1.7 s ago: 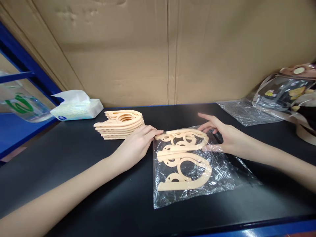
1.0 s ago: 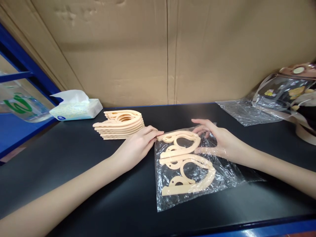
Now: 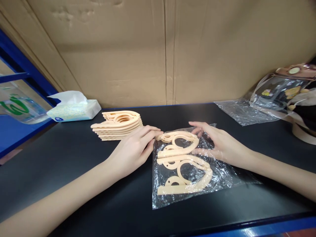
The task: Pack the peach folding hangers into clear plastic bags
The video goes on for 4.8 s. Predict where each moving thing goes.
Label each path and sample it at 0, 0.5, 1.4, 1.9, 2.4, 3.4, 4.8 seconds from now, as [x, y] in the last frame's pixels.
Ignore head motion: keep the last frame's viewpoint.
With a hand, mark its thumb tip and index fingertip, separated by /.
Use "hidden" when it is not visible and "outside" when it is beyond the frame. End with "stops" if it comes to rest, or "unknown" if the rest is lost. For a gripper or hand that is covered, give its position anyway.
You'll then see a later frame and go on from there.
clear plastic bag: [196, 168] [195, 166] [194, 164] [198, 176] stops
peach folding hanger: [178, 144] [178, 142] [177, 142] [174, 134] stops
peach folding hanger: [118, 119] [118, 119] [118, 119] [118, 119] [121, 119] [182, 164] [186, 145]
left hand: [155, 140]/[164, 136] [160, 143]/[164, 137] [167, 152]/[170, 138] [156, 143]/[161, 124] [133, 130]/[127, 106] [193, 194]/[185, 141] [168, 158]/[173, 130]
right hand: [192, 152]/[188, 125] [191, 151]/[188, 126] [200, 142]/[191, 131] [210, 129]/[198, 126] [211, 129]/[203, 123] [198, 173]/[203, 175] [203, 143]/[200, 144]

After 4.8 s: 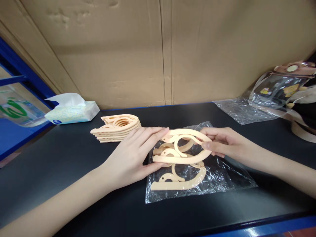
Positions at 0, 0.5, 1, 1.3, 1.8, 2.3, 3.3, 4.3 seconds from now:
clear plastic bag: [197, 170] [197, 170] [197, 170] [197, 170] [197, 170] [197, 170] [191, 163] [189, 158]
peach folding hanger: [182, 147] [186, 149] [187, 155] [186, 157] [187, 156] [187, 152] [223, 146] [188, 164]
left hand: [165, 160]/[169, 131] [171, 165]/[174, 132] [173, 170]/[176, 142] [166, 163]/[171, 146] [169, 164]/[173, 147] [174, 171]/[175, 137] [154, 189]/[170, 149] [148, 148]/[155, 144]
right hand: [199, 144]/[197, 144] [196, 168]/[185, 128] [197, 169]/[177, 150] [196, 168]/[177, 152] [194, 180]/[180, 143] [192, 176]/[180, 136] [232, 152]/[206, 120] [215, 158]/[190, 129]

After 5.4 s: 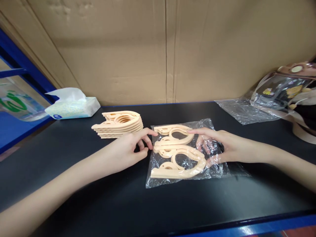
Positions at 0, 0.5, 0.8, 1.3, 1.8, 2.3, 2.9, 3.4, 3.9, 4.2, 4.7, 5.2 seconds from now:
peach folding hanger: [119, 119] [119, 119] [119, 119] [119, 119] [119, 119] [119, 119] [119, 119] [121, 118] [168, 150] [176, 153] [182, 142] [185, 141]
left hand: [147, 149]/[157, 137] [142, 174]/[163, 143] [141, 161]/[161, 138] [155, 143]/[156, 133] [155, 141]/[156, 131] [153, 138]/[157, 130] [138, 134]/[135, 104] [135, 128]/[131, 111] [180, 177]/[174, 129] [186, 186]/[181, 132] [171, 159]/[168, 125] [170, 157]/[170, 125]
right hand: [206, 164]/[186, 133] [206, 166]/[186, 133] [206, 165]/[186, 133] [202, 138]/[193, 114] [200, 139]/[191, 117] [201, 139]/[192, 119] [208, 127]/[200, 112] [210, 124]/[204, 114] [201, 144]/[193, 133] [198, 160]/[186, 131] [204, 141]/[196, 120] [201, 160]/[194, 119]

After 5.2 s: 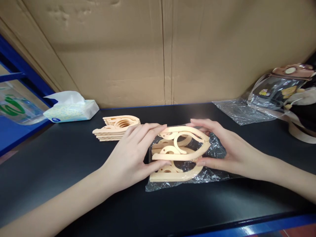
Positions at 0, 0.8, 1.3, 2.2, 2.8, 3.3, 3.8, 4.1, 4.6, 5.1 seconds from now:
clear plastic bag: [193, 165] [187, 157] stops
peach folding hanger: [181, 144] [237, 118] [220, 137] [175, 148] [176, 148] [176, 147] stops
left hand: [168, 159]/[167, 128] [164, 168]/[166, 134] [162, 167]/[165, 136] [164, 162]/[164, 133] [166, 164]/[167, 135] [166, 163]/[167, 134] [166, 164]/[167, 134] [167, 162]/[168, 134] stops
right hand: [198, 162]/[190, 122] [239, 121]/[226, 100] [228, 143]/[208, 119] [201, 151]/[189, 119] [195, 157]/[186, 123] [194, 156]/[187, 125] [195, 154]/[188, 132] [195, 154]/[187, 133] [201, 140]/[194, 138] [200, 141]/[195, 138]

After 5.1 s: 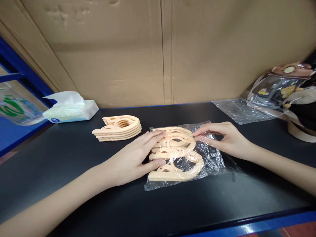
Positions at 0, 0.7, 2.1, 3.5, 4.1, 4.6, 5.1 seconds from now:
clear plastic bag: [188, 157] [188, 157] [195, 154] [183, 150] [182, 151] [182, 151] [175, 120]
peach folding hanger: [174, 145] [174, 145] [177, 141] [175, 142] [175, 143] [174, 139] [171, 114]
left hand: [166, 162]/[167, 133] [165, 168]/[172, 140] [214, 197]/[208, 154] [198, 177]/[199, 177] [196, 177]/[210, 168] [195, 177]/[193, 150] [182, 129]/[185, 115]
right hand: [199, 140]/[193, 137] [206, 145]/[198, 145] [205, 124]/[196, 111] [193, 154]/[178, 133] [192, 150]/[179, 132] [194, 149]/[180, 128] [216, 116]/[222, 108]

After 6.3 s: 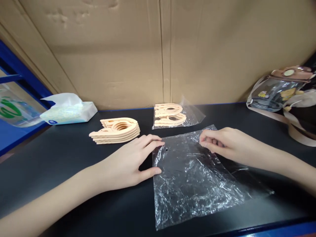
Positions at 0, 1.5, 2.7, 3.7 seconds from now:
clear plastic bag: [197, 178] [189, 174] [185, 175] [185, 175]
peach folding hanger: [116, 126] [116, 126] [116, 126] [149, 149]
left hand: [161, 169]/[165, 146] [151, 206]/[155, 140] [137, 154]/[139, 111] [160, 184]/[160, 124]
right hand: [203, 144]/[205, 149] [200, 200]/[175, 154] [229, 183]/[196, 143] [199, 167]/[194, 161]

